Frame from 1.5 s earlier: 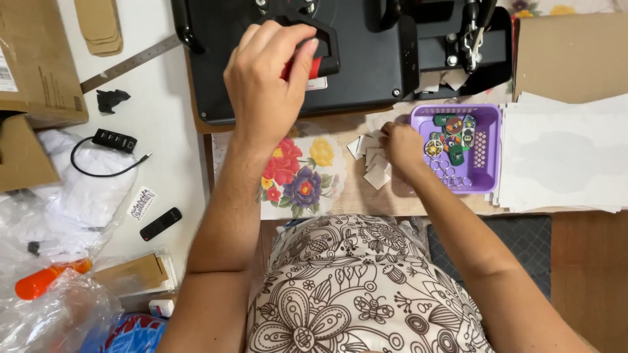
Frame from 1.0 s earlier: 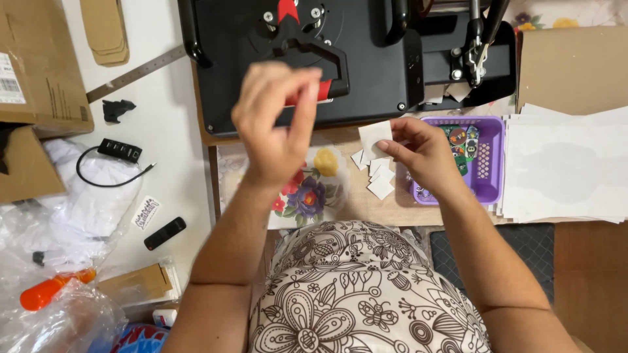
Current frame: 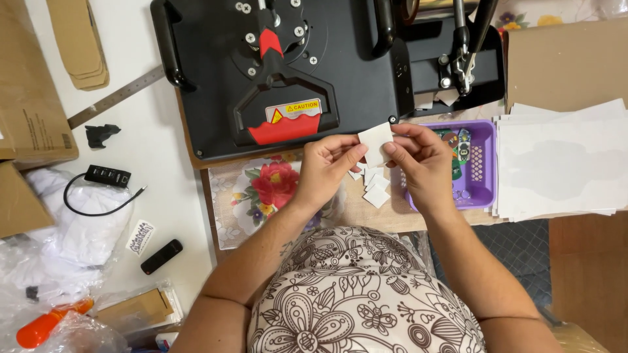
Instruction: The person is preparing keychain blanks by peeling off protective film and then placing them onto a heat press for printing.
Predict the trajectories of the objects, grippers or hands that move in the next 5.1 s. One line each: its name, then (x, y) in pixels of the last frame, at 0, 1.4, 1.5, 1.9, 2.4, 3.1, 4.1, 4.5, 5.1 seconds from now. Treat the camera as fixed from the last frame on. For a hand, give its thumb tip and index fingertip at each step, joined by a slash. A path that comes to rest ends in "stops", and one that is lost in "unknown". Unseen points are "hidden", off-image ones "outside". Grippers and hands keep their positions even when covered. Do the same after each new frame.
white folded paper packet: (377, 144) (377, 160) (378, 160) (392, 162) (387, 195) (383, 190) (381, 177) (380, 175) (376, 180)
left hand: (366, 147)/(367, 140) (379, 161)/(378, 145) (379, 160)/(378, 146) (383, 172)/(392, 155) (389, 208)/(382, 207) (350, 163)/(366, 147) (378, 183)/(379, 169) (376, 182)/(378, 169) (374, 180)/(377, 171)
right hand: (386, 145)/(394, 128) (401, 155)/(397, 152) (401, 156)/(397, 154) (406, 155)/(402, 152) (406, 177)/(421, 180) (408, 187)/(403, 197) (401, 187)/(391, 188) (398, 182)/(391, 186) (395, 186)/(389, 186)

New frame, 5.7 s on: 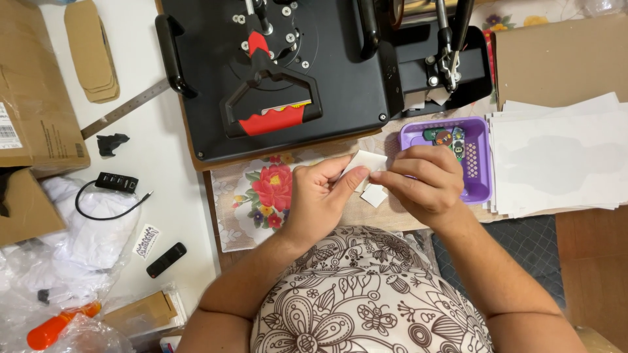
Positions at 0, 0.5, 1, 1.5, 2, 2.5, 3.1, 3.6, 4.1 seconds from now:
white folded paper packet: (365, 169) (360, 166) (360, 169) (359, 172) (360, 162) (371, 163) (395, 158) (409, 151) (420, 145)
left hand: (360, 171)/(364, 162) (362, 171)/(364, 160) (364, 163)/(368, 162) (360, 162)/(365, 164) (353, 153)/(361, 158) (374, 165)/(358, 113) (399, 178)/(403, 133) (420, 148)/(427, 144) (414, 162)/(429, 131)
right hand: (380, 172)/(377, 174) (373, 168)/(374, 166) (372, 177)/(380, 169) (372, 184)/(377, 177) (384, 183)/(385, 161) (389, 162)/(384, 169) (409, 153)/(397, 159) (431, 194)/(419, 195) (455, 182)/(444, 184)

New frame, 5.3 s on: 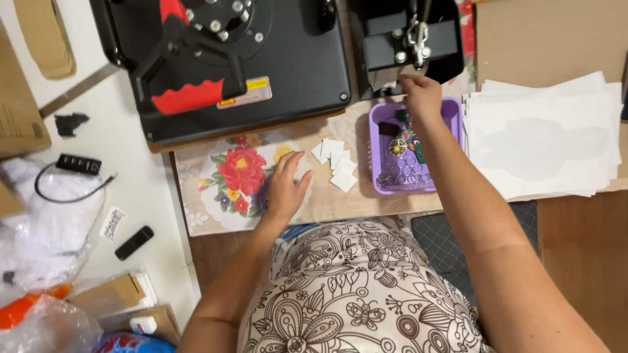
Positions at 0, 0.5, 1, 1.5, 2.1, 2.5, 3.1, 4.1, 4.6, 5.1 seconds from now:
white folded paper packet: (332, 149) (325, 151) (321, 154) (338, 152) (370, 146) (385, 141) (370, 149) (364, 148) (363, 151) (356, 155)
left hand: (311, 172)/(304, 152) (320, 166)/(317, 153) (320, 169)/(316, 152) (337, 181)/(333, 125) (361, 159)/(359, 134) (355, 150)/(368, 133) (368, 162)/(373, 126) (366, 153)/(364, 133) (364, 155)/(364, 133) (362, 160)/(360, 140)
right hand: (402, 79)/(401, 77) (333, 161)/(334, 140) (333, 145)/(337, 137) (350, 152)/(354, 137) (384, 159)/(386, 147) (404, 145)/(401, 140) (380, 136)/(370, 123) (402, 151)/(390, 154) (395, 154)/(387, 158) (387, 149)/(384, 150)

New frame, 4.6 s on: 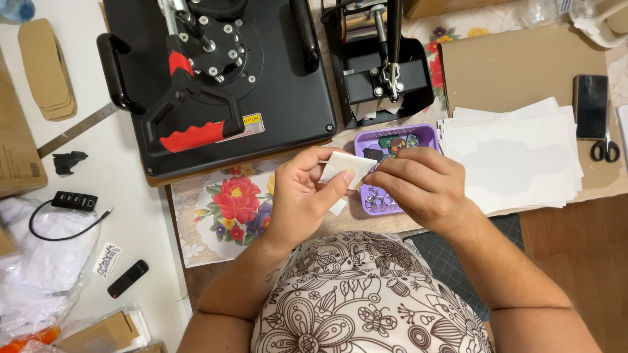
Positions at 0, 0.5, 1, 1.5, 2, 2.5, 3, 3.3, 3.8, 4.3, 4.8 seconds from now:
white folded paper packet: (348, 171) (343, 174) (344, 176) (340, 168) (342, 162) (355, 158) (389, 159) hidden hidden hidden hidden
left hand: (350, 175)/(349, 155) (348, 179)/(346, 162) (347, 175)/(347, 159) (342, 169)/(338, 151) (358, 180)/(344, 136) (362, 169)/(358, 137) (382, 158)/(384, 151) (391, 150)/(393, 148) (390, 147)/(395, 145) (392, 149)/(401, 142) (394, 153)/(402, 145)
right hand: (377, 172)/(370, 176) (370, 169)/(367, 170) (370, 178)/(375, 178) (390, 175)/(383, 157) (361, 165)/(361, 165) (374, 154)/(369, 157) (438, 147)/(427, 149) (434, 151)/(425, 151) (437, 155)/(429, 155) (424, 153)/(418, 153) (421, 144)/(395, 143)

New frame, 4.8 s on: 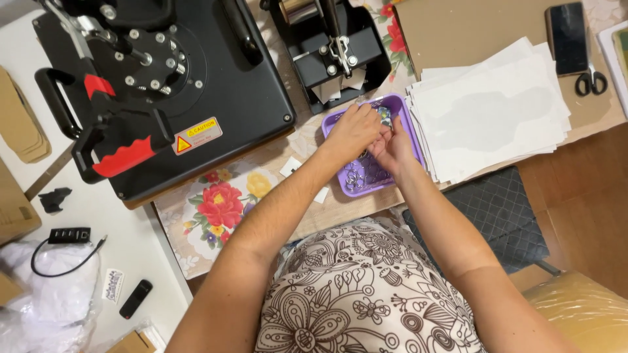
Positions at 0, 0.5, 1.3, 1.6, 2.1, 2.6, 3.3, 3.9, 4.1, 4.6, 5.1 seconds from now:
white folded paper packet: hidden (346, 128) (341, 132) (332, 98) hidden hidden hidden hidden hidden hidden hidden
white folded paper packet: hidden hidden hidden hidden hidden (312, 187) (307, 153) (310, 154) (312, 156) (309, 178) (312, 182)
yellow and blue printed keychain piece: (384, 121) (378, 128) (373, 132) stops
left hand: (369, 134)/(374, 125) (345, 141)/(345, 118) (348, 145)/(336, 113) (339, 151)/(316, 123) (307, 178)/(305, 172) (310, 204)/(305, 194) (311, 176)/(287, 135) (296, 176)/(287, 143) (289, 174)/(288, 147) (284, 181)/(286, 164) (281, 192)/(286, 169)
right hand: (399, 119)/(372, 123) (415, 114)/(381, 117) (350, 134)/(351, 135) (346, 95)/(347, 99) (342, 106)/(341, 106) (321, 192)/(318, 183) (319, 145)/(318, 142) (333, 156)/(330, 148) (334, 160)/(333, 152) (326, 181)/(331, 174) (332, 186)/(325, 207)

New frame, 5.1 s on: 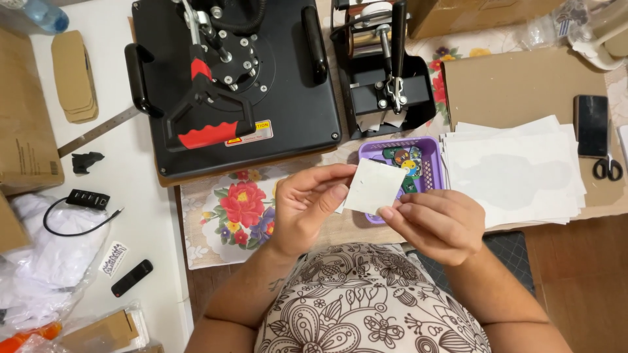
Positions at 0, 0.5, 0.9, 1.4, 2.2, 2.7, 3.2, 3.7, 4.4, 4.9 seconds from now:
white folded paper packet: (375, 187) (361, 178) (359, 163) (350, 160) (349, 160) (347, 160) (356, 159) (345, 155) (341, 156) (343, 151)
left hand: (345, 189)/(352, 170) (352, 178)/(355, 146) (365, 179)/(339, 133) (361, 179)/(347, 139) (357, 176)/(348, 141) (354, 177)/(347, 143) (352, 167)/(357, 144) (350, 171)/(345, 136) (346, 173)/(345, 139) (355, 168)/(344, 130)
right hand: (391, 195)/(383, 212) (396, 184)/(402, 167) (385, 166)/(394, 150) (366, 164)/(374, 153) (374, 158)/(372, 167) (361, 159)/(368, 153) (369, 150)/(365, 149) (369, 150)/(362, 151) (362, 149)/(362, 150) (357, 159)/(363, 147)

